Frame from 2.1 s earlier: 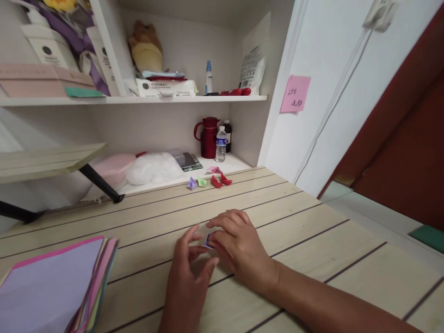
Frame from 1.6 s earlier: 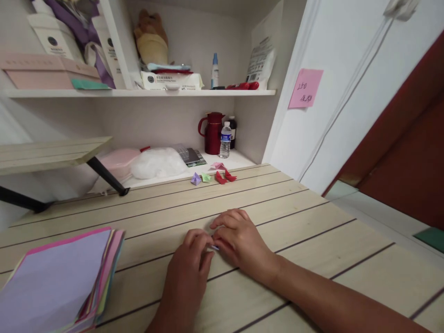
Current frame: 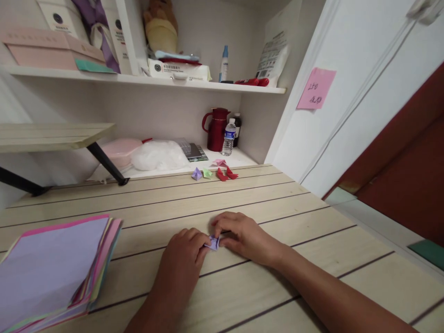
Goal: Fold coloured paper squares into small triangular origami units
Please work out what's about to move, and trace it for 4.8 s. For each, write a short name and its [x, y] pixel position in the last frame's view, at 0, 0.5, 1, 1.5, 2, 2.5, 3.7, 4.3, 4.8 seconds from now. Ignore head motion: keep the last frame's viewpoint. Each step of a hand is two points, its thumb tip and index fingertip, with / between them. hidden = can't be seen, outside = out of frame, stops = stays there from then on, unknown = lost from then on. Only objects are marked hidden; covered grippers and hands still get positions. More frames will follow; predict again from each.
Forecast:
left hand: [205, 247]/[211, 250] [202, 246]/[209, 250] [204, 243]/[210, 247] [200, 245]/[207, 249] [202, 255]/[206, 244] [189, 247]/[200, 240] [200, 257]/[207, 228] [201, 253]/[209, 252] [205, 250]/[211, 251]
right hand: [223, 240]/[216, 241] [222, 239]/[215, 236] [222, 238]/[216, 237] [223, 238]/[221, 240] [216, 242]/[211, 235] [213, 246]/[211, 242] [222, 228]/[218, 230] [225, 242]/[219, 242] [218, 248]/[217, 242]

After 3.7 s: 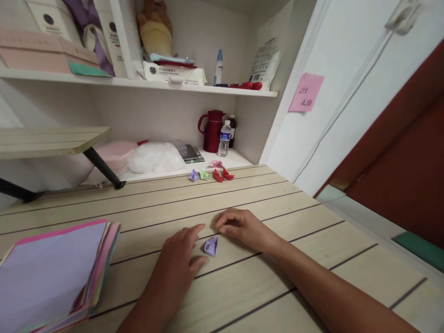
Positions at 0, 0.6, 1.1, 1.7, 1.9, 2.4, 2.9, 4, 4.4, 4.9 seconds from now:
small lavender origami unit: [211, 246] [212, 245] [212, 245] [213, 250] [213, 243] [226, 225] [213, 236] [216, 236] [214, 243] [215, 241]
left hand: [199, 259]/[205, 230] [200, 255]/[208, 254] [203, 252]/[210, 252] [207, 249]/[212, 256] [202, 240]/[203, 233] [204, 237]/[206, 236] [198, 240]/[194, 226] [204, 244]/[211, 231] [202, 242]/[206, 227] [198, 231]/[197, 228]
right hand: [220, 230]/[216, 232] [223, 243]/[217, 243] [216, 249]/[215, 243] [216, 246]/[212, 250] [214, 238]/[212, 244] [227, 232]/[214, 222] [218, 234]/[215, 237] [225, 237]/[218, 229] [222, 236]/[216, 227] [224, 225]/[221, 227]

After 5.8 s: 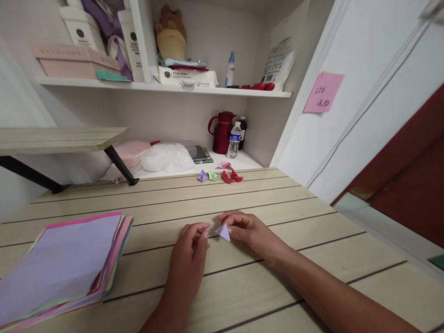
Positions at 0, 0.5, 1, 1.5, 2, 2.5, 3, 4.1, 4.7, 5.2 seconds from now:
small lavender origami unit: [224, 232] [230, 222] [218, 242] [215, 233] [213, 232] [218, 235] [217, 234] [213, 233] [215, 230] [209, 233]
left hand: [207, 233]/[210, 228] [216, 237]/[216, 230] [218, 240]/[217, 235] [210, 228]/[209, 228] [210, 228]/[211, 227] [215, 231]/[217, 231] [214, 230]/[216, 231] [218, 233]/[214, 229] [215, 235]/[214, 225] [197, 238]/[200, 226]
right hand: [225, 231]/[225, 234] [229, 225]/[225, 223] [219, 237]/[220, 243] [223, 232]/[217, 225] [219, 244]/[218, 231] [220, 243]/[219, 233] [219, 241]/[218, 233] [220, 235]/[224, 235] [221, 239]/[218, 225] [228, 232]/[223, 226]

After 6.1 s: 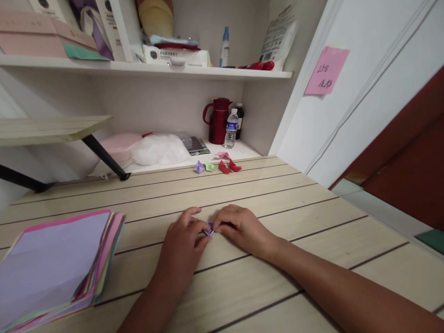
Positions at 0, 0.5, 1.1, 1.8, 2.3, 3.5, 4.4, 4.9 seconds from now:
small lavender origami unit: [209, 229] [210, 227] [211, 229] [210, 230] [210, 230] [241, 163] [238, 166] [238, 166]
left hand: [203, 236]/[210, 234] [205, 232]/[212, 236] [207, 235]/[209, 232] [190, 217]/[193, 222] [191, 217]/[194, 222] unknown
right hand: [216, 227]/[213, 232] [216, 231]/[213, 238] [223, 230]/[214, 225] [224, 226]/[217, 223] [220, 225]/[215, 227] [245, 161]/[245, 157] [250, 167]/[244, 158] [246, 163]/[247, 159]

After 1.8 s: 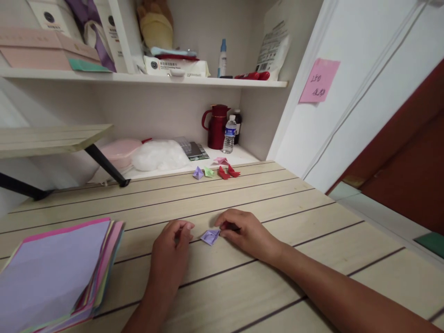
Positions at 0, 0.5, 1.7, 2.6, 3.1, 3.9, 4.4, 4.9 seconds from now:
small lavender origami unit: [210, 237] [209, 237] [240, 166] [237, 169] stops
right hand: [224, 233]/[217, 230] [219, 232]/[215, 234] [244, 166]/[244, 162] [248, 172]/[243, 163] [244, 168]/[246, 165] [225, 216]/[225, 218] [119, 281]/[121, 268] [48, 314]/[42, 319]

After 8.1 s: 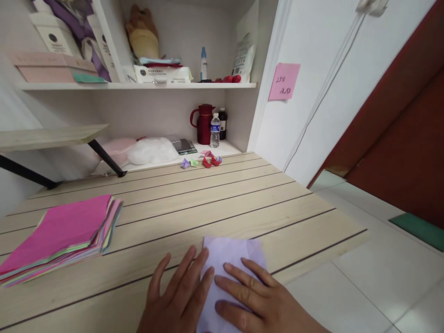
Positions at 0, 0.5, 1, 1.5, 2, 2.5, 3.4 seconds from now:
lavender paper square: [230, 277] [235, 286] [217, 258] [214, 258] [218, 281] [207, 276] [203, 276]
left hand: [214, 319]/[217, 277] [202, 306]/[216, 277] [199, 278]/[193, 271] [208, 282]/[210, 258] [226, 330]/[222, 290] [212, 314]/[218, 289] [208, 316]/[213, 289]
right hand: [235, 324]/[218, 306] [267, 308]/[251, 281] [239, 249]/[239, 240] [238, 251]/[230, 237] [251, 331]/[227, 273] [232, 266]/[231, 265] [214, 257]/[228, 250]

